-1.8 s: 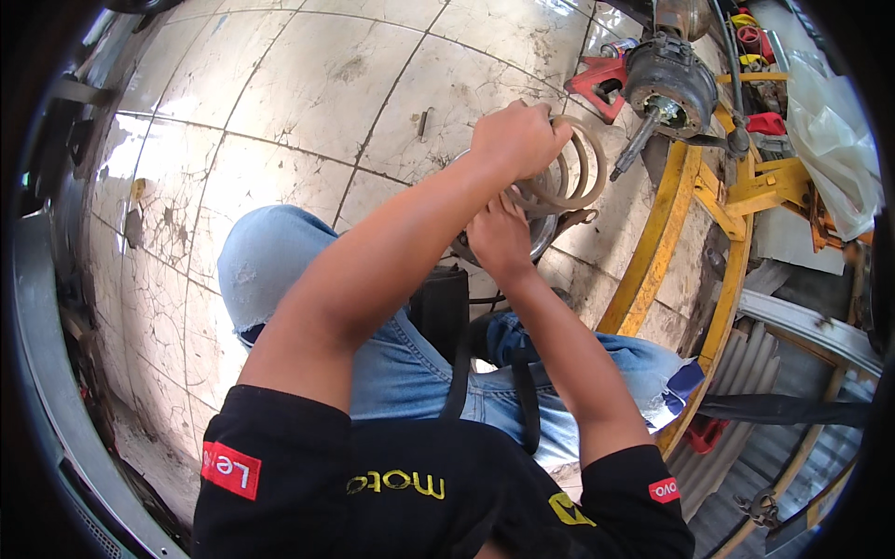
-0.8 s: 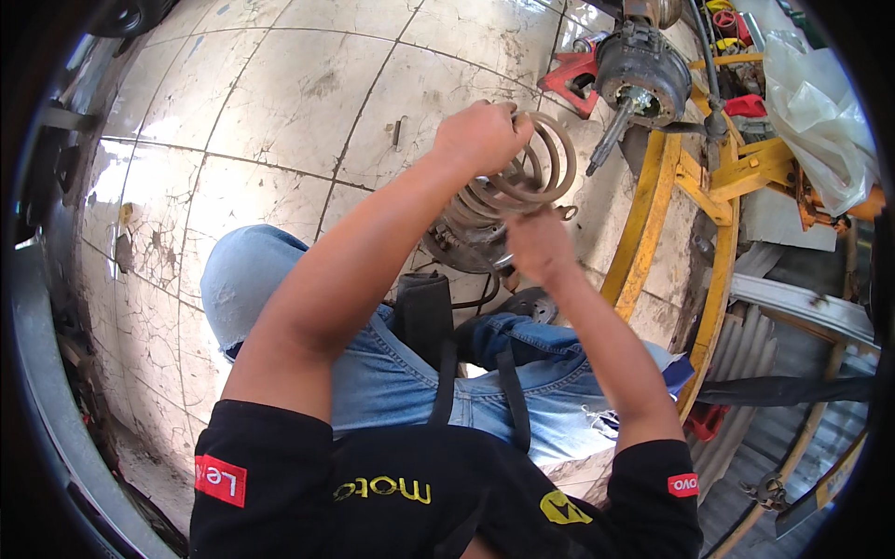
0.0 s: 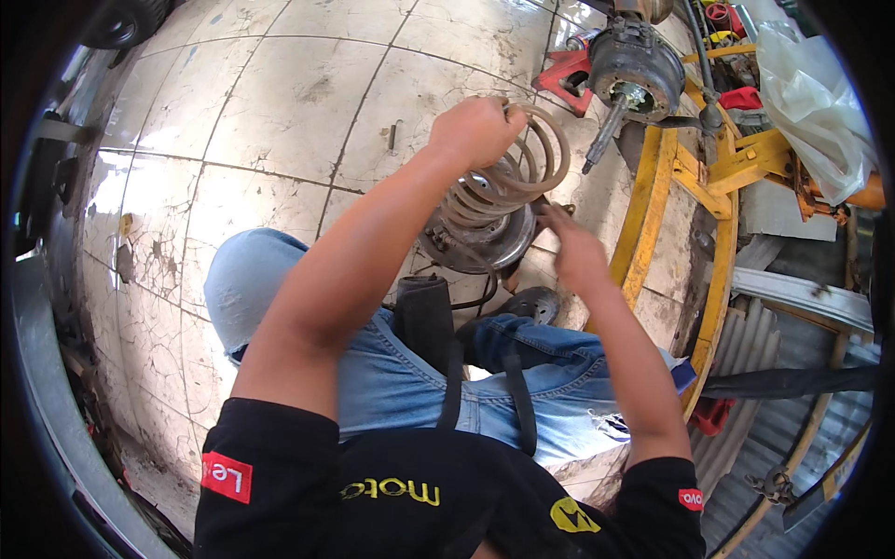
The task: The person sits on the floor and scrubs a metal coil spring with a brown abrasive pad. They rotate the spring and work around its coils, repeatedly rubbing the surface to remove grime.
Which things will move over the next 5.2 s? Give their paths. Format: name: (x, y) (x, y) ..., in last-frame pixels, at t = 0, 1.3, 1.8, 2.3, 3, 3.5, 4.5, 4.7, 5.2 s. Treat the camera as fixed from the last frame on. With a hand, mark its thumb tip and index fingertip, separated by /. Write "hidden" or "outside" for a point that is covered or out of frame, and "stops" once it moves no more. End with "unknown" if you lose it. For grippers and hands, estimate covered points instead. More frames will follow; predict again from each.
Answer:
metal coil spring: (503, 173) (525, 186) (498, 180) (485, 176) (477, 166) stops
brown abrasive pad: (541, 210) (553, 185) (545, 177) (547, 179) (524, 182) (530, 179) (515, 188) (526, 177) (528, 167)
left hand: (516, 110)/(501, 113) (536, 145)/(508, 125) (488, 134)/(471, 137) (465, 124)/(458, 96) (451, 123)/(461, 104) (446, 131)/(457, 112) (443, 129)/(453, 107) (441, 134)/(453, 109) (441, 136)/(458, 104)
right hand: (565, 244)/(550, 207) (532, 218)/(523, 185) (521, 213)/(505, 182) (509, 222)/(502, 182) (503, 227)/(492, 185) (503, 227)/(494, 180) (490, 214)/(526, 170) (492, 203)/(531, 166) (493, 218)/(527, 163)

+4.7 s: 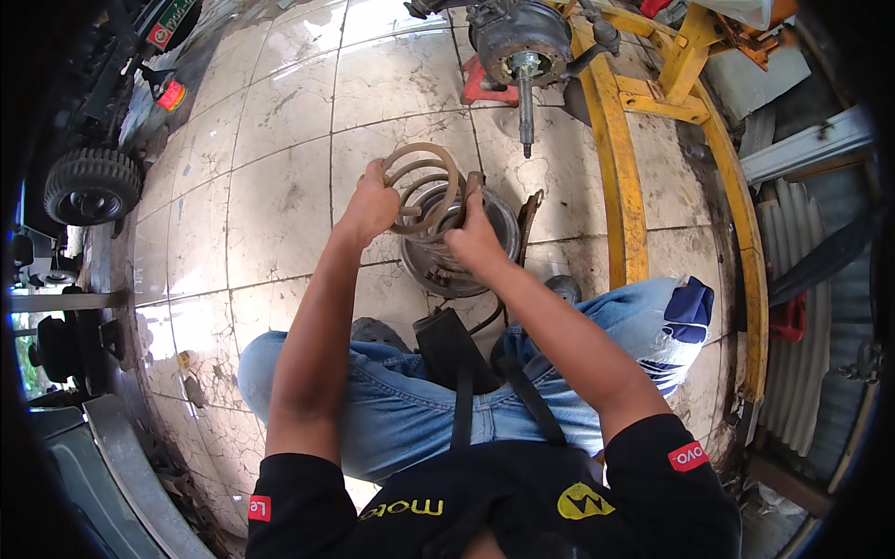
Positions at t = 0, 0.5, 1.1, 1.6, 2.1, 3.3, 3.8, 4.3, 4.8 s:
brown abrasive pad: (470, 191) (467, 183) (469, 196) (471, 190) (481, 193) (484, 183) (444, 205) (476, 186) (452, 204)
right hand: (450, 229)/(472, 179) (461, 241)/(464, 180) (464, 243)/(447, 209) (463, 240)/(446, 207) (468, 240)/(449, 210) (474, 236)/(447, 214) (464, 249)/(435, 229) (468, 235)/(442, 211) (459, 252)/(434, 229)

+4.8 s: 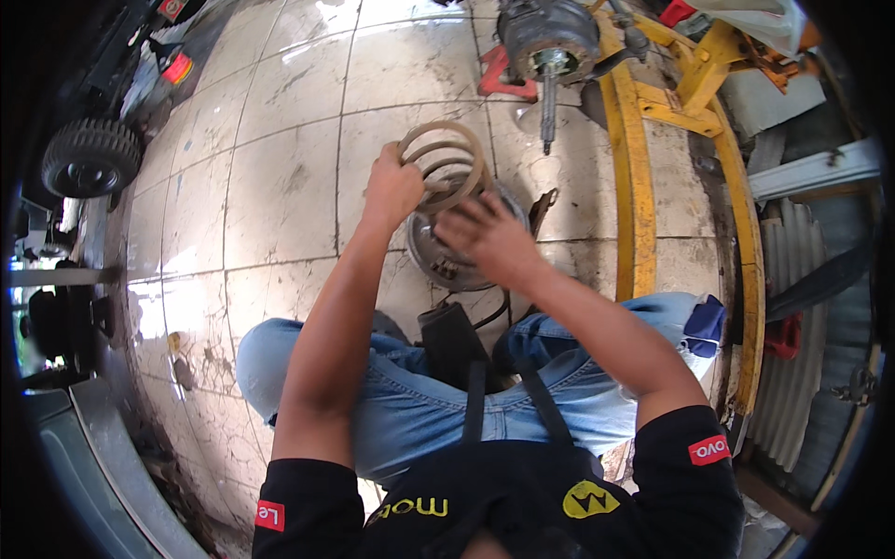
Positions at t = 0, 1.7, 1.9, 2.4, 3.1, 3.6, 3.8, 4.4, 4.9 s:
metal coil spring: (445, 182) (459, 196) (457, 190) (456, 184) (460, 184) (468, 184) (461, 181) (465, 180) (468, 177)
brown abrasive pad: (470, 196) (482, 174) (479, 169) (480, 207) (471, 215) (477, 217) (473, 214) hidden hidden
left hand: (408, 165)/(402, 147) (423, 165)/(411, 144) (415, 163)/(406, 145) (416, 163)/(404, 142) (418, 164)/(406, 144) (430, 166)/(415, 141) stops
right hand: (473, 245)/(449, 220) (501, 220)/(473, 194) (500, 211)/(474, 188) (480, 234)/(468, 210) (465, 243)/(447, 217) (473, 244)/(460, 223) (471, 240)/(455, 216) (445, 239)/(434, 215) (438, 242)/(429, 211)

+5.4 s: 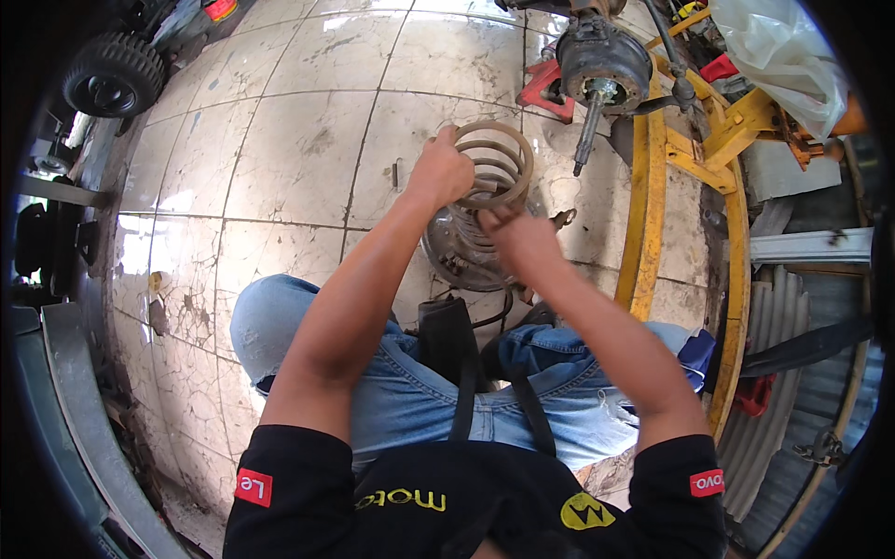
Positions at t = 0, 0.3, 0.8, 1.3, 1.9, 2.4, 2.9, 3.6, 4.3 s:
metal coil spring: (487, 184) (488, 186) (479, 184) (485, 178) (462, 188) (449, 180) (461, 189) (479, 185) (473, 186)
brown abrasive pad: (503, 211) (512, 211) (533, 200) (571, 190) (563, 172) (544, 189) (537, 203) (544, 197) (533, 193)
left hand: (459, 158)/(452, 132) (459, 157)/(453, 131) (444, 148)/(439, 127) (452, 157)/(449, 156) (431, 169)/(439, 179) (433, 158)/(382, 124) (432, 172)/(413, 139) (460, 174)/(429, 143) (460, 169)/(434, 138)
right hand: (504, 232)/(490, 212) (513, 240)/(493, 208) (556, 229)/(538, 198) (586, 208)/(580, 174) (581, 192)/(576, 157) (562, 207)/(553, 176) (552, 214)/(545, 183) (550, 211)/(545, 181) (524, 238)/(502, 203)

